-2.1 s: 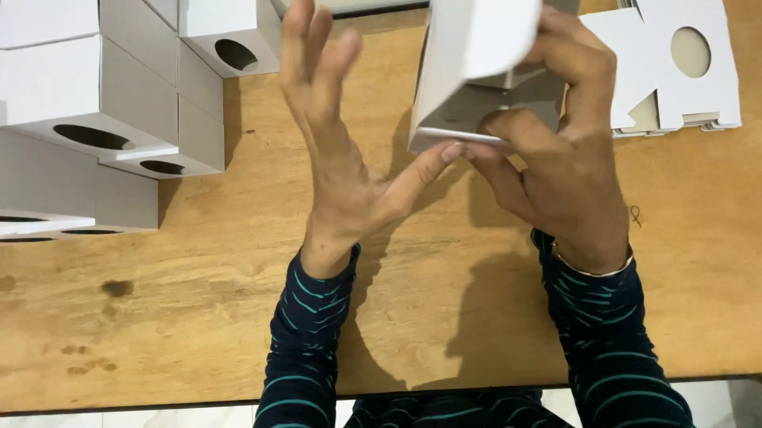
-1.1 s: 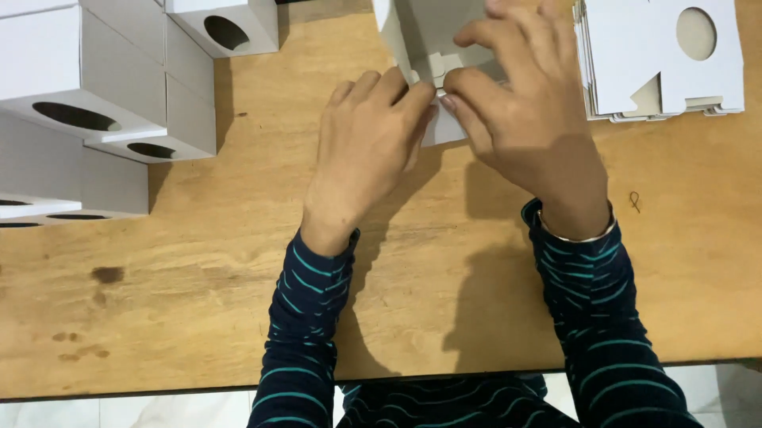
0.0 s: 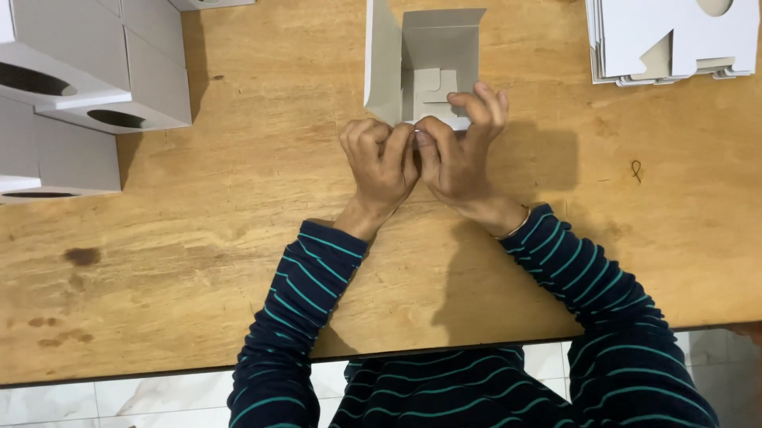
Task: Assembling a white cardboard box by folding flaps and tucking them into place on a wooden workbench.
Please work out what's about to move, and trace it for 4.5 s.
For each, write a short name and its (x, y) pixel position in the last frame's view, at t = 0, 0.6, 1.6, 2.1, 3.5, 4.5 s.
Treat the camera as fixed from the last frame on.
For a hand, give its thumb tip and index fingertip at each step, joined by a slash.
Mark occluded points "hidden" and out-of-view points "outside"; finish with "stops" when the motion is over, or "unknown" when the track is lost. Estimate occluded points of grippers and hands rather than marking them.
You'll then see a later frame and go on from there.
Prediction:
left hand: (410, 131)/(410, 130) (411, 133)/(412, 131) (417, 129)/(420, 134) (413, 132)/(412, 135) (410, 129)/(423, 113) (413, 138)/(422, 136)
right hand: (420, 130)/(424, 126) (420, 131)/(429, 135) (434, 128)/(441, 134) (441, 123)/(447, 127) (470, 115)/(472, 113) (418, 140)/(422, 130)

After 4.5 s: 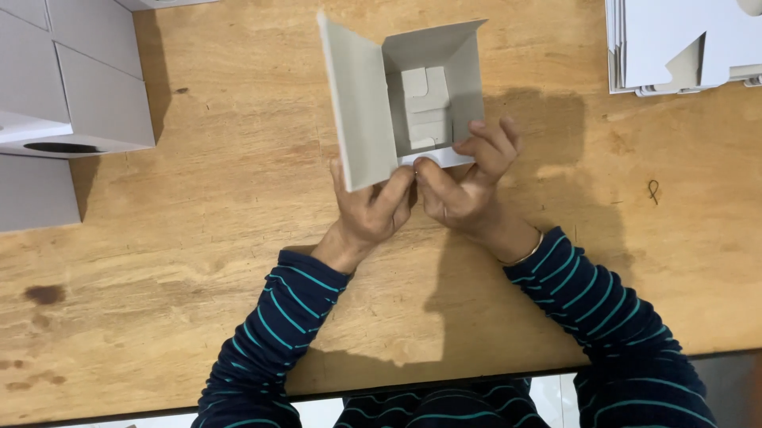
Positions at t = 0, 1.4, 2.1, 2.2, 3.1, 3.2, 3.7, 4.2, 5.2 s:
white cardboard box: (429, 95) (407, 78) (429, 95) (428, 99) (388, 93) (383, 95) (399, 104) (404, 100) (414, 87)
left hand: (407, 174)/(418, 172) (408, 171)/(375, 156) (434, 214)/(360, 117) (439, 215)/(349, 112) (420, 196)/(302, 96) (427, 194)/(299, 98) (407, 174)/(337, 83) (399, 167)/(361, 97) (398, 162)/(398, 155)
right hand: (413, 170)/(417, 161) (448, 137)/(478, 82) (491, 123)/(499, 64) (474, 118)/(494, 68) (405, 184)/(429, 126) (400, 197)/(410, 141) (400, 193)/(417, 150) (412, 176)/(420, 136) (433, 148)/(432, 143)

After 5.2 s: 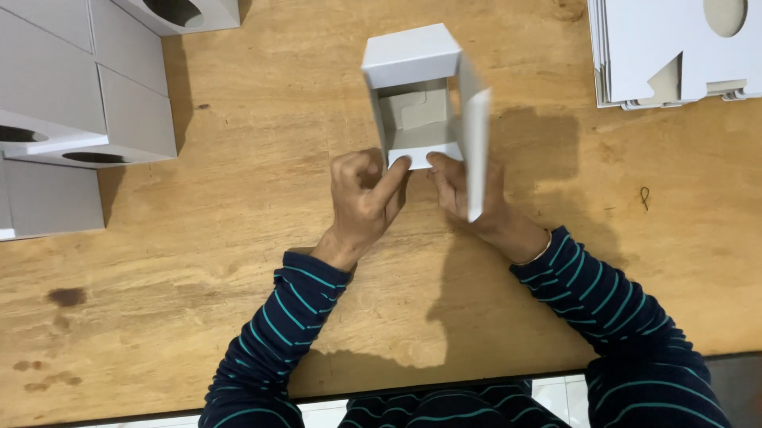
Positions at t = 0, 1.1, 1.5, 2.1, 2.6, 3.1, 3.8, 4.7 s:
white cardboard box: (417, 101) (428, 102) (430, 102) (432, 104) (425, 105) (419, 108) (406, 110) (393, 119)
left hand: (403, 170)/(402, 164) (414, 183)/(418, 175) (412, 176)/(415, 175) (410, 179)/(413, 178) (410, 176)/(411, 174) (410, 175)/(408, 179) (410, 174)/(409, 177) (404, 177)/(405, 180)
right hand: (435, 157)/(434, 152) (422, 171)/(419, 181) (420, 172)/(420, 183) (420, 174)/(420, 186) (421, 170)/(423, 181) (420, 173)/(422, 172) (425, 172)/(422, 170) (427, 173)/(426, 169)

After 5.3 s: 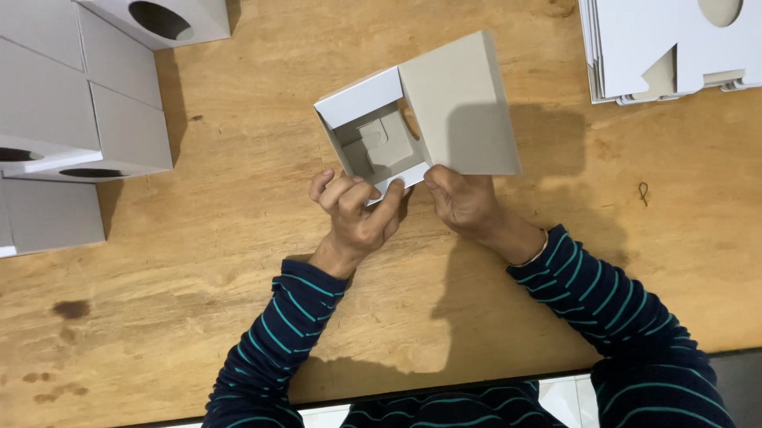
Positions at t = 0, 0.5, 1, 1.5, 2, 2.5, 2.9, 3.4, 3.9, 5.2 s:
white cardboard box: (379, 133) (375, 133) (375, 132) (373, 132) (376, 133) (385, 133) (389, 129) (396, 124) (411, 121) (420, 145)
left hand: (398, 186)/(400, 188) (406, 185)/(405, 192) (406, 190)/(404, 198) (403, 192)/(406, 200) (406, 195)/(408, 201) (403, 196)/(407, 197) (405, 189)/(405, 189) (404, 190)/(398, 191) (401, 190)/(395, 187) (410, 216)/(377, 175)
right hand: (430, 178)/(425, 175) (427, 181)/(423, 178) (419, 192)/(422, 188) (422, 189)/(423, 186) (417, 203)/(427, 206) (429, 189)/(426, 188) (430, 184)/(423, 189) (429, 189)/(419, 185) (425, 183)/(431, 196) (460, 174)/(490, 111)

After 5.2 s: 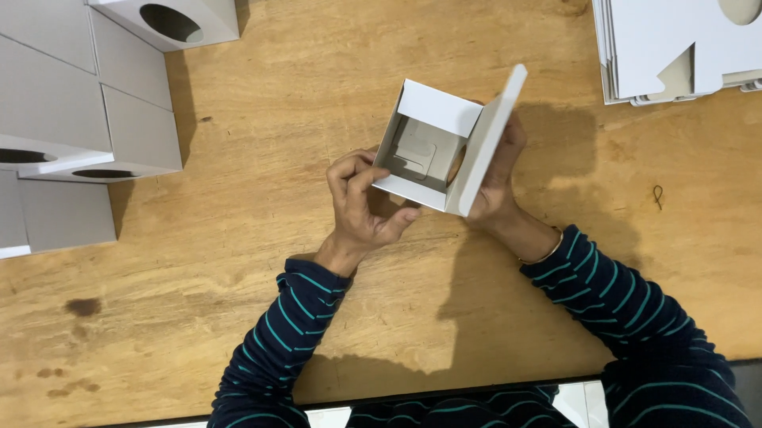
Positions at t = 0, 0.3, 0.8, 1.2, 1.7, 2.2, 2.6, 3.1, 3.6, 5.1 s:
white cardboard box: (429, 145) (427, 141) (424, 130) (413, 127) (416, 123) stops
left hand: (417, 217)/(385, 176) (437, 235)/(362, 138) (425, 191)/(345, 123) (411, 177)/(343, 126) (413, 186)/(404, 161) (411, 177)/(416, 163) (414, 175)/(419, 162) (415, 182)/(419, 165) (419, 166)/(422, 162) (390, 166)/(391, 155)
right hand: (469, 175)/(500, 110) (450, 181)/(496, 114) (426, 179)/(475, 127) (428, 172)/(457, 136) (430, 169)/(457, 142) (427, 172)/(437, 158) (436, 172)/(440, 160) (433, 163)/(431, 160) (431, 158)/(430, 161) (446, 151)/(450, 152)

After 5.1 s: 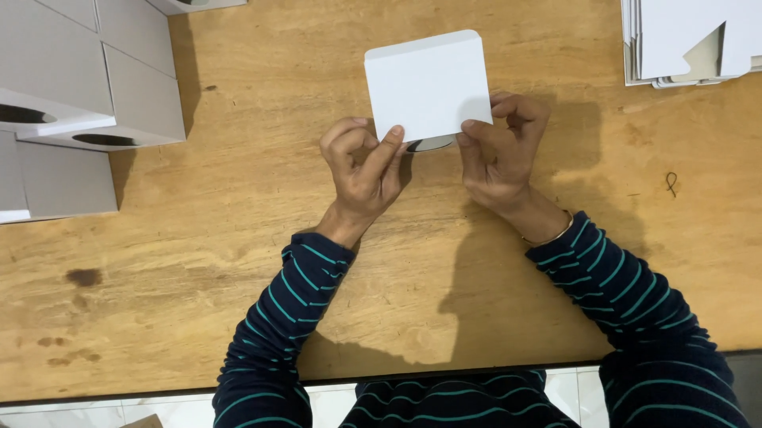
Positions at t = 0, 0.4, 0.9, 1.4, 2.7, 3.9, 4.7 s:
white cardboard box: (429, 93) (427, 92) (429, 92) (428, 91) (428, 90) (426, 120) (420, 133)
left hand: (401, 142)/(402, 130) (398, 146)/(396, 125) (396, 145)/(397, 127) (396, 145)/(396, 125) (389, 143)/(390, 133) (437, 174)/(353, 101) (394, 131)/(341, 79)
right hand: (459, 128)/(464, 129) (473, 129)/(477, 123) (471, 131)/(475, 126) (470, 130)/(475, 124) (487, 124)/(487, 129) (473, 162)/(495, 80) (440, 194)/(479, 95)

